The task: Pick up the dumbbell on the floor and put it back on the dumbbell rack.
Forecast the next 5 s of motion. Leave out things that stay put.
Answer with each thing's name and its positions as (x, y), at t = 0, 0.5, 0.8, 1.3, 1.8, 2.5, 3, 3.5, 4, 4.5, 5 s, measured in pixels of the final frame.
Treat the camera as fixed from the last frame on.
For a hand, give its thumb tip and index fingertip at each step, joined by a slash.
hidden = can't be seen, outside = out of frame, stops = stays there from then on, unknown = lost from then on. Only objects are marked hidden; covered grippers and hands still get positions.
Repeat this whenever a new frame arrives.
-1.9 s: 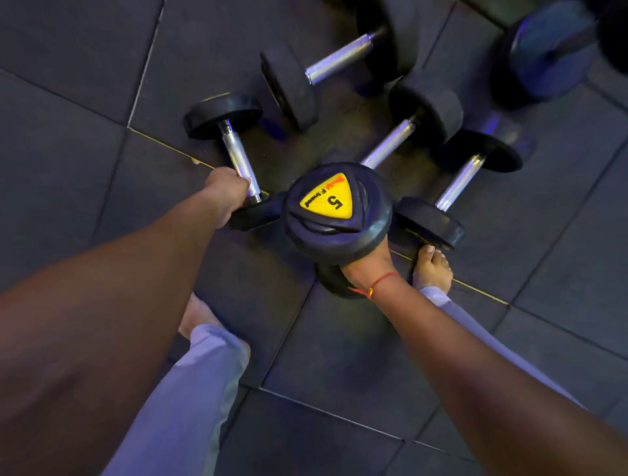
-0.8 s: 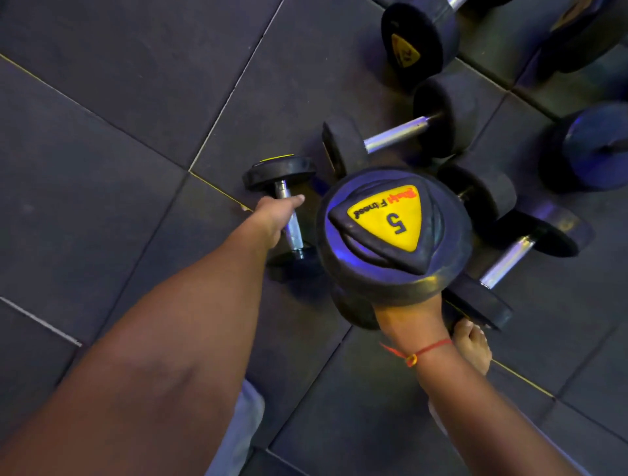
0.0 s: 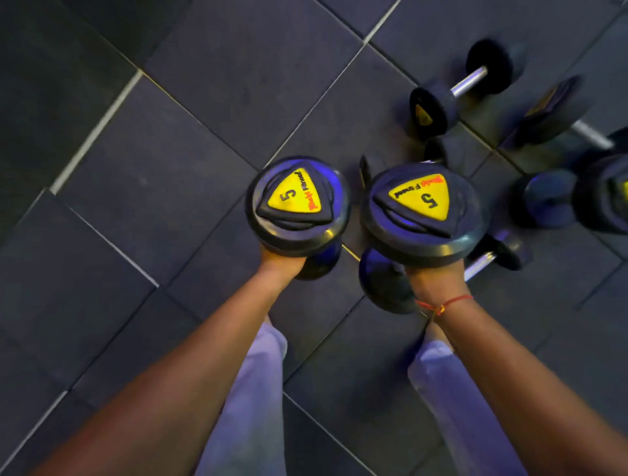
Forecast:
black 5 kg dumbbell: hidden (156, 115) hidden hidden hidden hidden outside hidden hidden hidden hidden
black 5 kg dumbbell: (232, 224) outside hidden hidden hidden hidden outside hidden hidden hidden hidden

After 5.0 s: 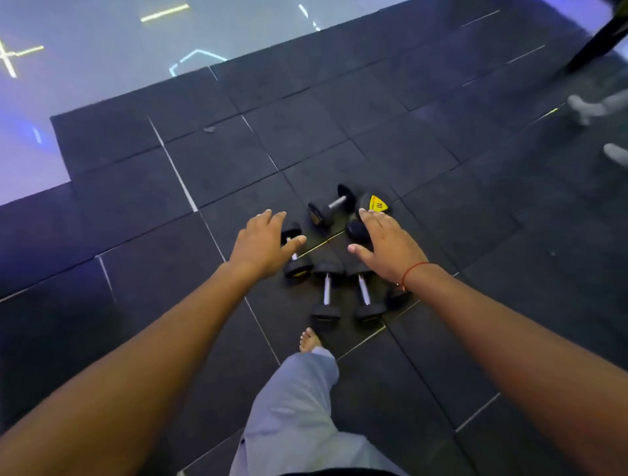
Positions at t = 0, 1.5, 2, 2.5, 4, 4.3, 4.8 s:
black 7.5 kg dumbbell: (364, 290) (363, 292) (367, 282) (376, 257) outside outside outside
left hand: (303, 236)/(280, 211) (367, 276)/(360, 281) (371, 279)/(367, 274) (383, 253)/(382, 242) outside outside outside
right hand: (350, 244)/(364, 207) (361, 298)/(364, 297) (368, 291)/(368, 288) (373, 267)/(374, 262) outside outside outside

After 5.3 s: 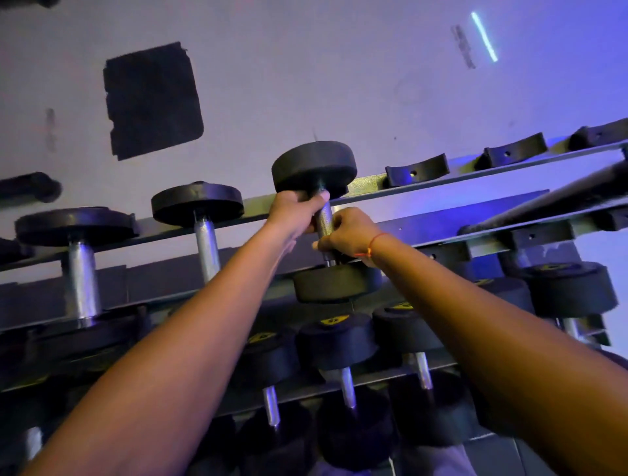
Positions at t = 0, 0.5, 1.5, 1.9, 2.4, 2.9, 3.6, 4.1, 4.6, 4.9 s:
left hand: (327, 194)/(325, 199) (324, 220)/(320, 233) outside outside outside outside outside outside outside outside
right hand: (316, 246)/(323, 238) (337, 254)/(355, 230) outside outside outside outside outside outside outside outside

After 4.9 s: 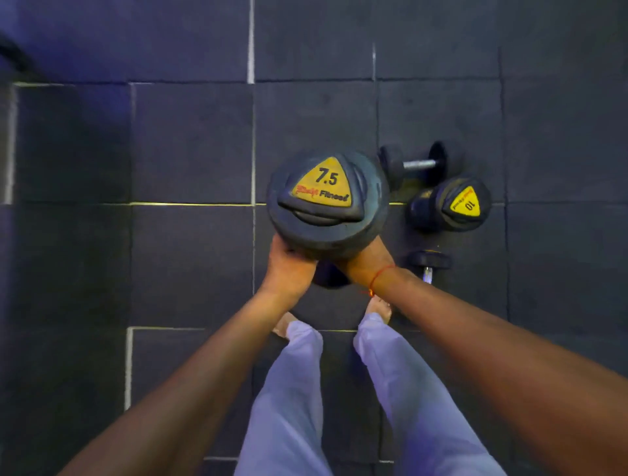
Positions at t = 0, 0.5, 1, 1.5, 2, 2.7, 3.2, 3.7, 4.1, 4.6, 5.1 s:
black 7.5 kg dumbbell: (329, 226) outside outside outside outside outside outside stops
left hand: (323, 236)/(314, 212) outside outside outside outside outside outside outside outside (263, 99)/(285, 49) (350, 123)/(337, 115)
right hand: (332, 241)/(331, 223) outside outside outside outside outside outside outside outside (276, 157)/(338, 137) (364, 153)/(382, 145)

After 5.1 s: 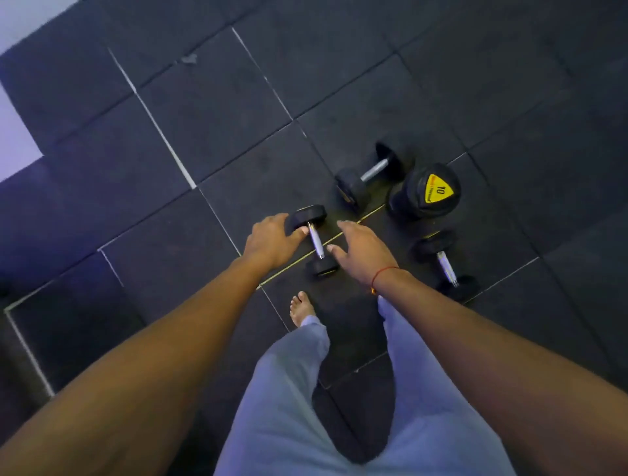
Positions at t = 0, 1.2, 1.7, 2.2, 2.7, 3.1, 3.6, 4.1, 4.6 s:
black 7.5 kg dumbbell: (316, 240) (316, 241) (296, 237) (257, 228) outside outside outside outside outside
left hand: (305, 229)/(288, 221) (319, 230)/(313, 230) unknown
right hand: (331, 246)/(341, 224) (314, 255)/(318, 248) unknown

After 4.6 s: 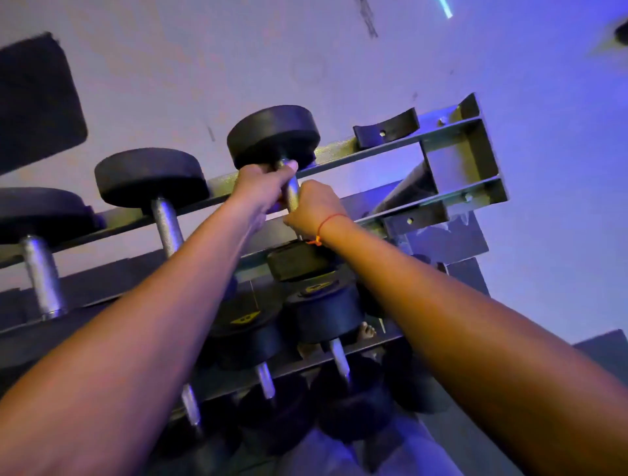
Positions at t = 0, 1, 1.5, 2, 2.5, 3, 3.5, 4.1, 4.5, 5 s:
left hand: (296, 161)/(289, 168) (349, 376)/(329, 326) outside outside outside outside outside outside outside unknown
right hand: (286, 214)/(292, 200) (394, 394)/(422, 346) outside outside outside outside outside outside outside unknown

